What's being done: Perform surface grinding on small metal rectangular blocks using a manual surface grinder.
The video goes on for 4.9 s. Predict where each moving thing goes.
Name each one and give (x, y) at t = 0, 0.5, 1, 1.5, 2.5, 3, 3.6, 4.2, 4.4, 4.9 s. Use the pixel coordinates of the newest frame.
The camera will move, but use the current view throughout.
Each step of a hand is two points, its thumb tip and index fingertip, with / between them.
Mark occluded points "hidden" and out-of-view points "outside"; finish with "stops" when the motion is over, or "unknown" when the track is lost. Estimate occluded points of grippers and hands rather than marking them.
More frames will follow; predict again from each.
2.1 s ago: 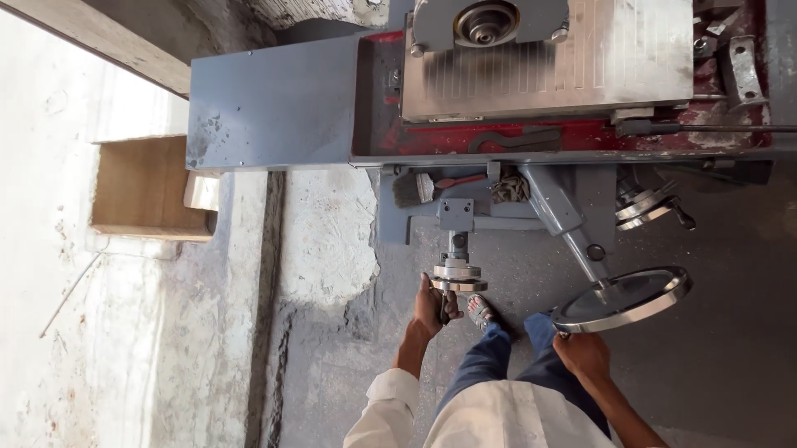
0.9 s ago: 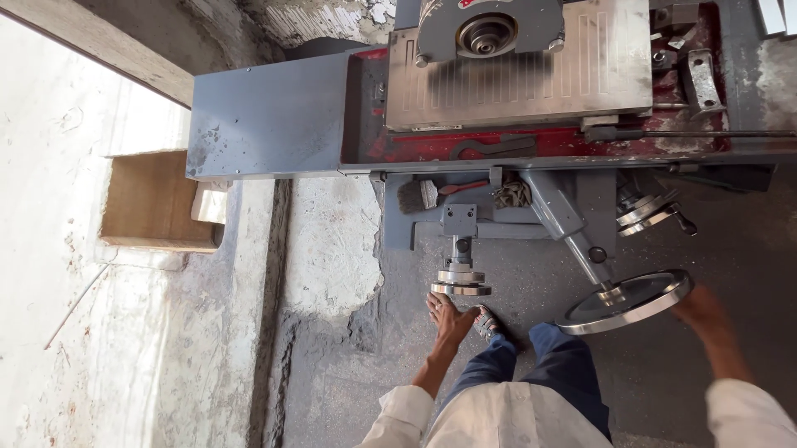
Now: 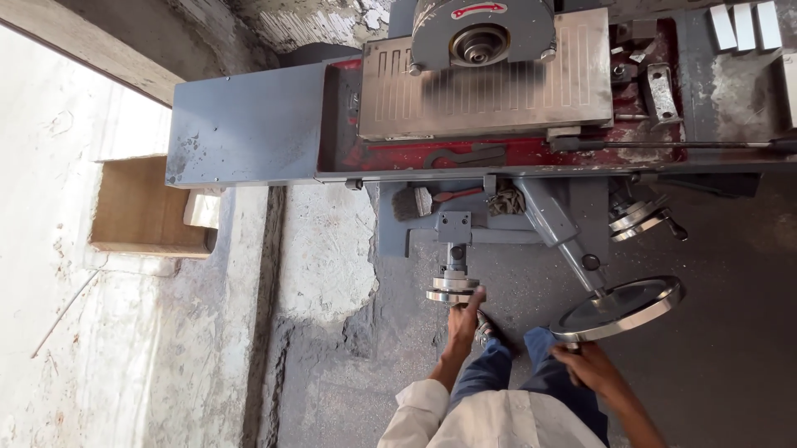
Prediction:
small chrome handwheel: (455, 294) (449, 275) (446, 297) (455, 293) (452, 299) (447, 297) (459, 293) (457, 302) (453, 296) (458, 302)
left hand: (480, 290)/(482, 297) outside (445, 298)/(454, 287) (427, 295)/(423, 292) (466, 307)/(421, 294) (490, 299)/(445, 295) (451, 291)/(488, 301) (423, 295)/(434, 315) (417, 297)/(428, 305) (492, 312)/(468, 292)
right hand: (553, 350)/(554, 356) (661, 300)/(674, 319) (555, 352)/(562, 353) (642, 325)/(648, 343) (549, 342)/(554, 348) (640, 312)/(649, 325) (634, 338)/(648, 343) (556, 347)/(569, 352) (660, 313)/(668, 317) (560, 341)/(568, 346)

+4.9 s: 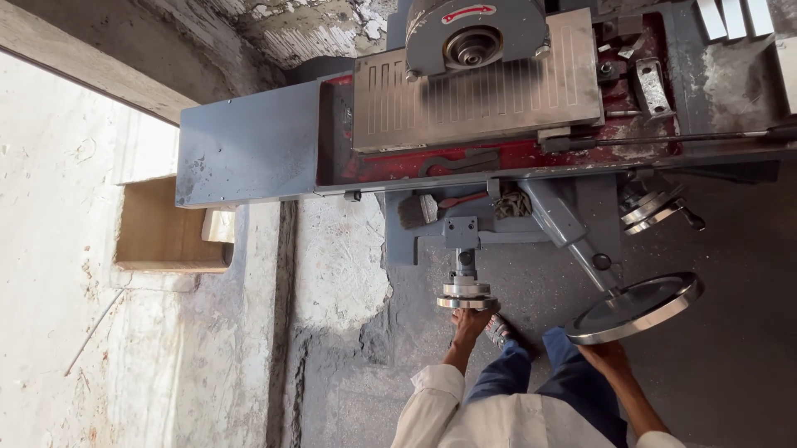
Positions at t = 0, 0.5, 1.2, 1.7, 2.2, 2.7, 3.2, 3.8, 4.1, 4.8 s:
large chrome-rimmed handwheel: (633, 307) (623, 307) (628, 305) (617, 295) (621, 301) (624, 297) (622, 295) (622, 299) (622, 292) (626, 297)
left hand: (500, 308)/(476, 290) (495, 294)/(485, 299) (454, 295)/(495, 306) (422, 294)/(422, 288) (441, 304)/(444, 301) (489, 308)/(442, 292) (485, 283)/(481, 282) (429, 285)/(484, 294) (440, 289)/(482, 299) (440, 304)/(428, 298)
right hand: (571, 337)/(580, 342) (614, 304)/(616, 299) (599, 347)/(604, 348) (628, 320)/(639, 329) (564, 340)/(573, 349) (609, 333)/(621, 346) (620, 322)/(635, 342) (562, 329)/(574, 332) (678, 287)/(679, 286) (665, 301)/(672, 310)

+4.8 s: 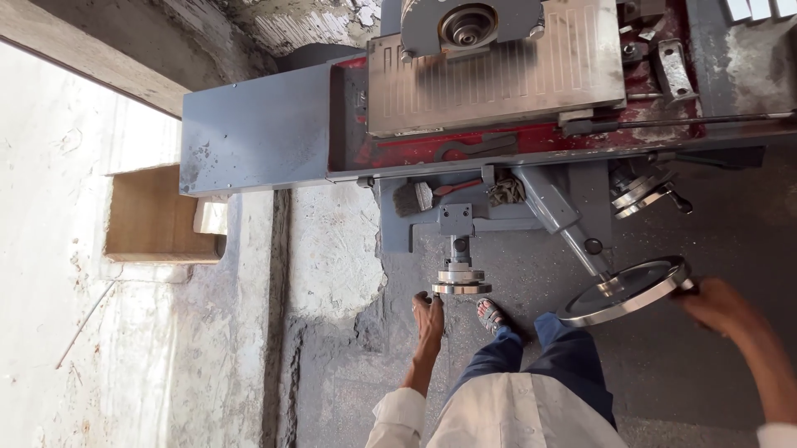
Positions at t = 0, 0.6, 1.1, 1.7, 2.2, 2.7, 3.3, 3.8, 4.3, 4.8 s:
small chrome handwheel: (461, 286) (460, 288) (466, 285) (460, 284) (457, 288) (462, 291) (456, 292) (450, 293) (435, 292) (384, 274)
large chrome-rimmed handwheel: (624, 291) (622, 294) (630, 292) (623, 286) (621, 293) (626, 294) (617, 293) (608, 294) (590, 306) hidden
left hand: (439, 300)/(427, 294) (503, 296)/(480, 289) (464, 277)/(498, 292) (462, 298)/(425, 279) (449, 295)/(439, 287) (478, 285)/(483, 305) (427, 291)/(436, 305) (418, 289)/(432, 304) (424, 292)/(420, 282) (631, 203)/(647, 182)
right hand: (663, 294)/(670, 303) (586, 304)/(595, 298) (560, 329)/(569, 343) (634, 284)/(647, 268) (619, 289)/(631, 281) (573, 319)/(584, 321) (589, 314)/(602, 304) (611, 296)/(623, 285) (641, 308)/(653, 310) (734, 176)/(750, 162)

